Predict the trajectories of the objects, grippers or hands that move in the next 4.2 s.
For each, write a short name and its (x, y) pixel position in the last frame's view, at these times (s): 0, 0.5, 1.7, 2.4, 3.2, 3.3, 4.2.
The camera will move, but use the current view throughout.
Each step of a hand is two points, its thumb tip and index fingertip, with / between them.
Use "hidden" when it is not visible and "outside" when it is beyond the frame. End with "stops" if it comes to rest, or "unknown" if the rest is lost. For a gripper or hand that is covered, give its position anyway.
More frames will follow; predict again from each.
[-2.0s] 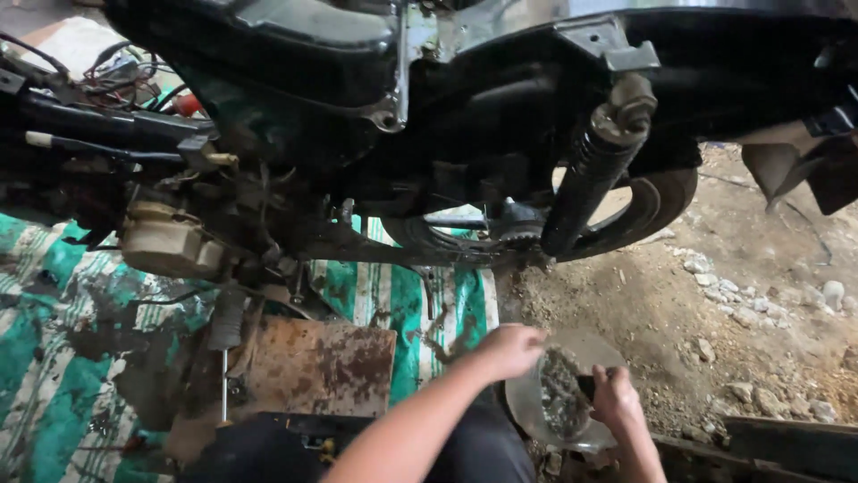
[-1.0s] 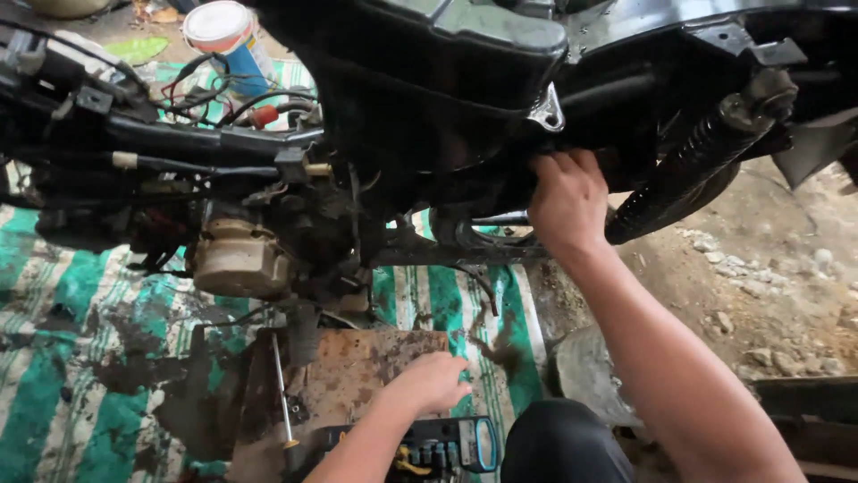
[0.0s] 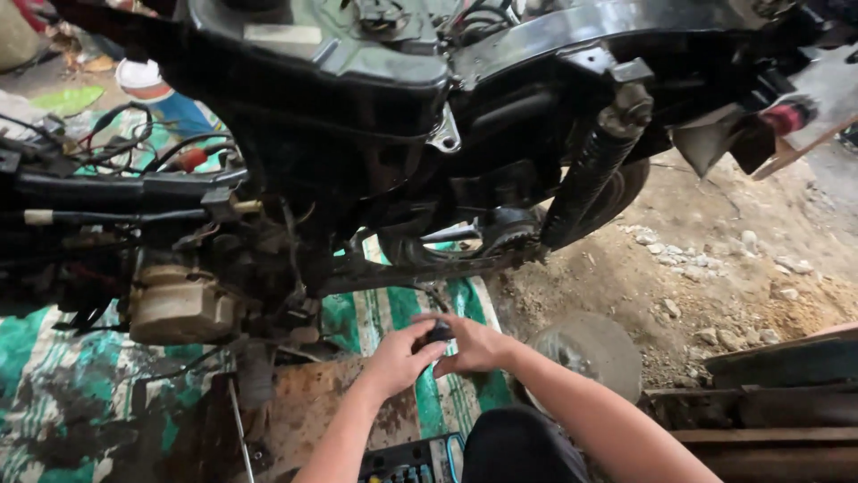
black cleaning rag: (437, 334) (491, 294) (539, 193) (497, 192) (508, 178) (507, 175) (458, 197)
left hand: (438, 350)/(438, 333) (409, 334)/(402, 316) (424, 371)/(416, 358) (428, 376)/(422, 367) (438, 381)/(434, 360) (443, 382)/(438, 363) (434, 388)/(429, 369)
right hand: (435, 376)/(427, 331) (509, 296)/(506, 264) (540, 225)/(534, 201) (491, 218)/(489, 201) (482, 221)/(480, 210) (481, 217)/(481, 201) (449, 236)/(449, 229)

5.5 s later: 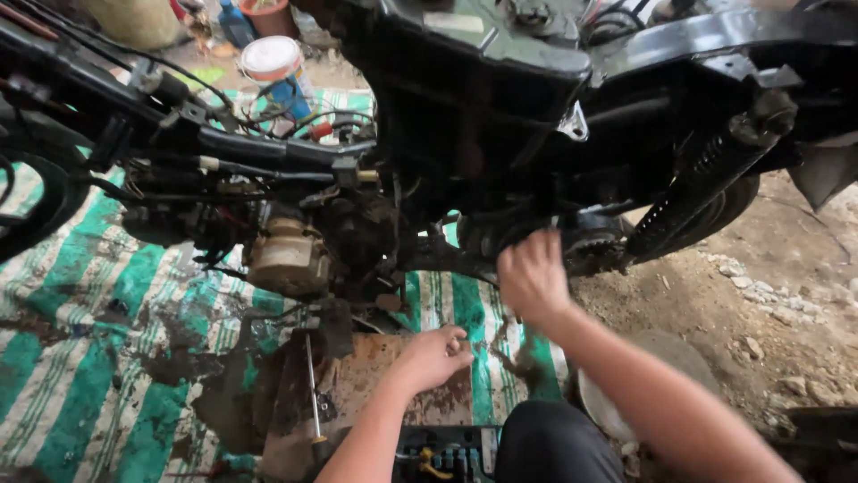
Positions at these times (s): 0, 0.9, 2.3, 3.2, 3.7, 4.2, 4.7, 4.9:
black cleaning rag: (523, 233) (557, 179) (508, 205) (477, 228) (514, 279) (547, 191) (479, 213) (505, 199)
left hand: (468, 356)/(462, 340) (478, 366)/(473, 352) (471, 371)/(465, 356) (476, 353)/(466, 336) (476, 328)/(464, 306) (476, 344)/(469, 329) (481, 356)/(475, 342) (484, 360)/(474, 345)
right hand: (512, 267)/(515, 256) (532, 219)/(535, 200) (502, 241)/(494, 221) (480, 240)/(471, 224) (518, 282)/(525, 262) (519, 228)/(523, 211) (481, 235)/(466, 219) (493, 230)/(484, 218)

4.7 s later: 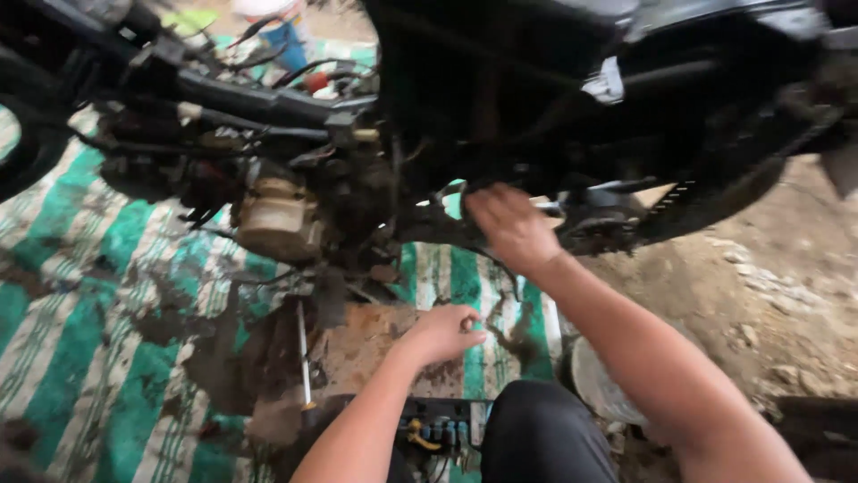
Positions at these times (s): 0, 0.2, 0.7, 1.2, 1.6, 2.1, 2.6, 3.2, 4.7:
black cleaning rag: (485, 188) (514, 174) (521, 173) (518, 262) (622, 381) (639, 370) (638, 371) (675, 363) (657, 358)
left hand: (479, 338)/(474, 322) (482, 341)/(473, 325) (484, 348)/(475, 330) (477, 347)/(466, 331) (471, 350)/(465, 332) (469, 347)/(461, 333) (560, 331)/(548, 322) (632, 352)/(638, 339) (655, 360)/(638, 331)
right hand: (485, 212)/(470, 194) (499, 207)/(490, 193) (499, 195)/(501, 189) (529, 255)/(507, 242) (626, 366)/(637, 367) (632, 377)/(632, 365) (628, 366)/(629, 364) (681, 350)/(682, 351) (662, 331)/(650, 333)

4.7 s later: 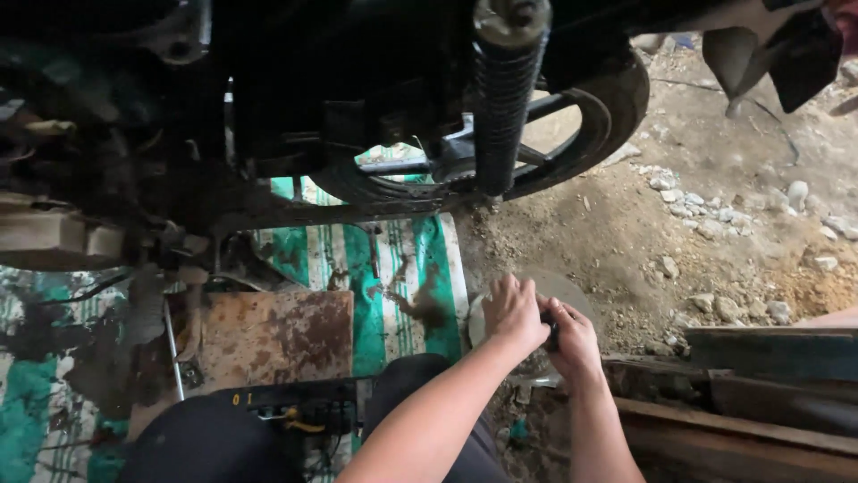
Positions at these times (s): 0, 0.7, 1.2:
left hand: (545, 330)/(530, 299) (397, 368)/(382, 367) (369, 365)/(365, 357)
right hand: (552, 298)/(542, 300) (539, 307)/(535, 320) (545, 336)/(554, 332)

